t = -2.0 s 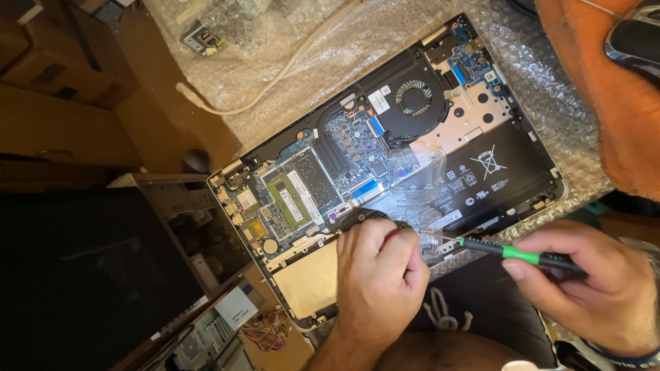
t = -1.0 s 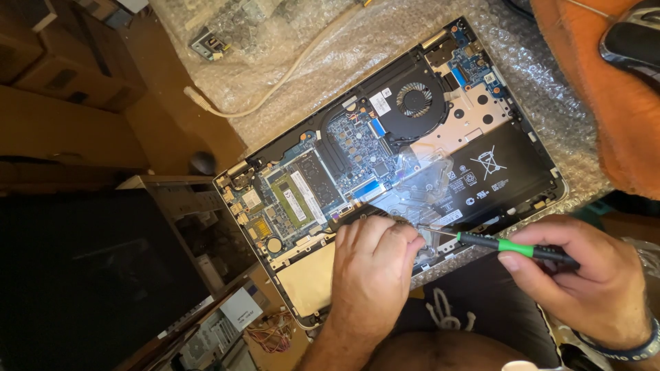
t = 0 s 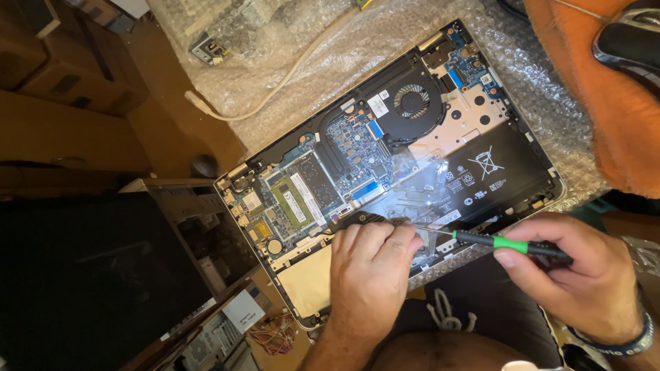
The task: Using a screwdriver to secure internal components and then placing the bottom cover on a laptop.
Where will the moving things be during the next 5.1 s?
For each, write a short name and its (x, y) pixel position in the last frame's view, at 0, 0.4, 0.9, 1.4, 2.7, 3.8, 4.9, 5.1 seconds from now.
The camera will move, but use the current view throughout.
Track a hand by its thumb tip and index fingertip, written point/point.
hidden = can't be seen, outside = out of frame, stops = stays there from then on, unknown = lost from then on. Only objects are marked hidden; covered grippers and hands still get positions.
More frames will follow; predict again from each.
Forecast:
green and black screwdriver: (501, 242) (503, 245) (501, 247) (517, 237) (509, 231) (507, 285) (478, 238) (485, 240)
small clear plastic bag of screws: (412, 204) (415, 203) (417, 203) (421, 201) (425, 204) (420, 229) (423, 202) (422, 203)
left hand: (423, 239)/(412, 226) (417, 233)/(411, 231) (416, 234)/(409, 233) (419, 238)/(406, 226) (429, 247)/(397, 248) (351, 295)/(378, 307) (413, 240)/(399, 223) (417, 242)/(403, 220)
right hand: (502, 254)/(512, 234) (503, 258)/(514, 235) (503, 258)/(511, 236) (525, 256)/(541, 229) (518, 243)/(533, 224) (522, 303)/(529, 277) (494, 255)/(493, 227) (509, 257)/(509, 224)

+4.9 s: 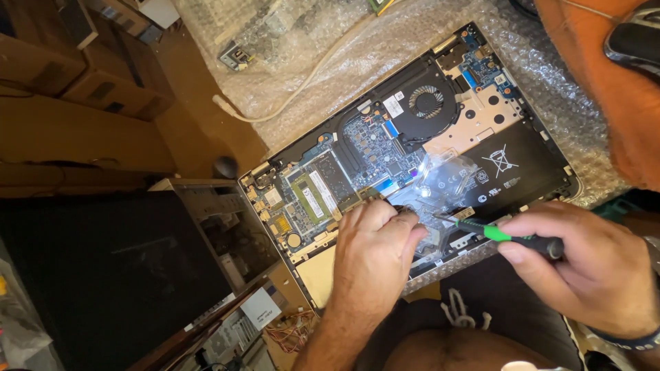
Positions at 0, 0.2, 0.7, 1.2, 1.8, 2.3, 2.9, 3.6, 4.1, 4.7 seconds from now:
green and black screwdriver: (492, 233) (500, 235) (498, 237) (515, 233) (567, 249) (463, 275) (447, 216) (579, 317) (513, 322) (514, 309)
small clear plastic bag of screws: (437, 198) (436, 199) (435, 201) (428, 210) stops
left hand: (427, 235)/(414, 218) (432, 237)/(418, 216) (431, 232)/(421, 224) (406, 238)/(407, 229) (401, 249)/(402, 238) (422, 257)/(423, 243) (373, 238)/(383, 246) (394, 319)/(399, 314) (388, 312)/(395, 303) (392, 298)/(395, 299)
right hand: (508, 250)/(507, 222) (523, 252)/(523, 219) (521, 253)/(522, 226) (555, 254)/(552, 219) (622, 265)/(623, 243) (470, 242)/(432, 251) (448, 225)/(440, 211) (646, 361)/(614, 299) (549, 349)/(546, 309) (551, 335)/(552, 294)

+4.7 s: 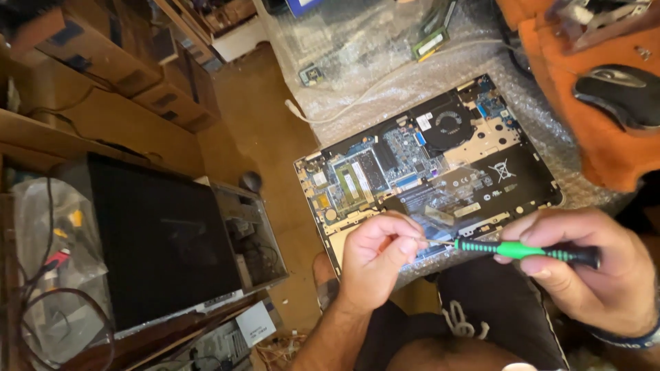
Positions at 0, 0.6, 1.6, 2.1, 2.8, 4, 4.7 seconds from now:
green and black screwdriver: (505, 249) (495, 227) (445, 188) (469, 176) (462, 169) (434, 163) (432, 166)
left hand: (415, 239)/(417, 240) (401, 227)/(398, 226) (307, 242)/(312, 223) (350, 246)/(355, 238) (390, 235)/(390, 241) (366, 259)/(372, 252) (376, 277)/(378, 265)
right hand: (531, 266)/(532, 236) (516, 241)/(513, 209) (456, 201)/(454, 175) (479, 188)/(481, 165) (466, 178)/(469, 160) (429, 177)/(467, 156) (425, 176)/(458, 148)

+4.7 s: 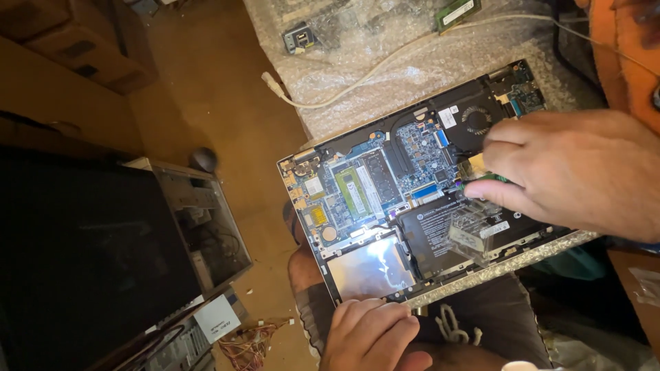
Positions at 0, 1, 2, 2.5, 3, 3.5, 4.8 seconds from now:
green and black screwdriver: (474, 187) (479, 188) (618, 258) (623, 278) (574, 266) (529, 262) (605, 272)
left hand: (431, 359)/(418, 325) (433, 346)/(420, 317) (462, 288)/(462, 260) (465, 265)/(470, 256) (465, 260)/(468, 255) (473, 265)/(472, 256) (512, 282)/(495, 249)
right hand: (468, 200)/(509, 165) (468, 212)/(493, 178) (618, 275)/(637, 242) (611, 284)/(582, 286) (579, 281)/(569, 258) (520, 278)/(526, 256) (620, 290)/(610, 265)

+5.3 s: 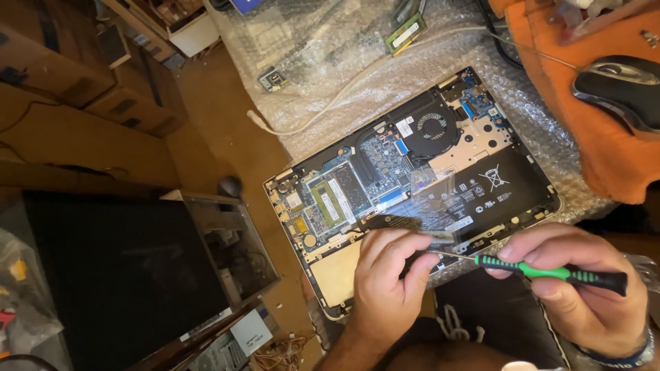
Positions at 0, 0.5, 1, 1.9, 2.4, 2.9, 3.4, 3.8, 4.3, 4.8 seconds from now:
green and black screwdriver: (528, 269) (526, 278) (523, 285) (457, 260) (380, 226) (380, 222) (366, 217) (354, 220) (351, 219) (346, 222)
left hand: (434, 251)/(428, 238) (430, 258)/(429, 251) (431, 268)/(431, 262) (363, 311)/(330, 267) (318, 306)/(306, 281) (318, 304)/(302, 281) (319, 306)/(301, 284) (314, 314)/(300, 291) (312, 316)/(299, 293) (316, 307)/(296, 286)
right hand: (545, 285)/(534, 262) (544, 295)/(534, 272) (541, 302)/(527, 277) (466, 275)/(475, 255) (386, 243)/(386, 218) (387, 238)/(384, 210) (370, 231)/(366, 211) (350, 237)/(381, 211) (354, 226)/(378, 214) (373, 214)/(371, 218)

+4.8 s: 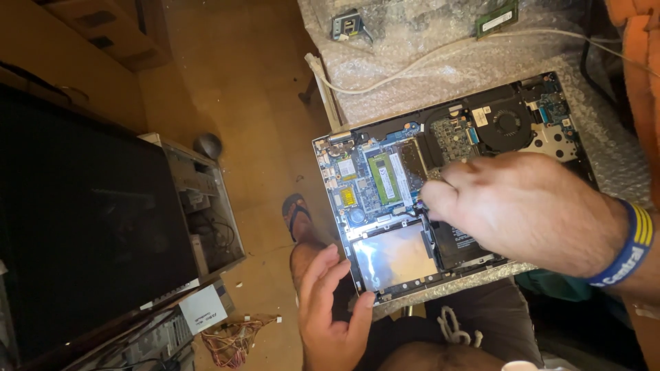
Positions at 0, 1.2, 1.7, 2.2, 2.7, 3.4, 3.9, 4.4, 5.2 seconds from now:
green and black screwdriver: (422, 201) (617, 213) (632, 260) (567, 263) (553, 251) (572, 255) (583, 252) (596, 252) (616, 307)
small clear plastic bag of screws: (499, 201) (499, 201) (499, 201) (499, 201) (508, 207) (502, 209) (515, 209) (523, 206) (575, 221)
left hand: (367, 291)/(347, 263) (433, 290)/(416, 266) (508, 266)/(506, 246) (507, 268)/(503, 251) (511, 268)/(502, 251) (500, 268)/(502, 250) (520, 233)/(522, 224) (509, 224)/(522, 228) (516, 269)/(526, 262)
right hand: (457, 198)/(460, 201) (614, 234)/(640, 197) (657, 272)/(653, 256) (569, 287)/(585, 260) (555, 271)/(574, 248) (581, 273)/(594, 250) (598, 264)/(603, 246) (613, 268)/(619, 246) (648, 332)/(642, 306)

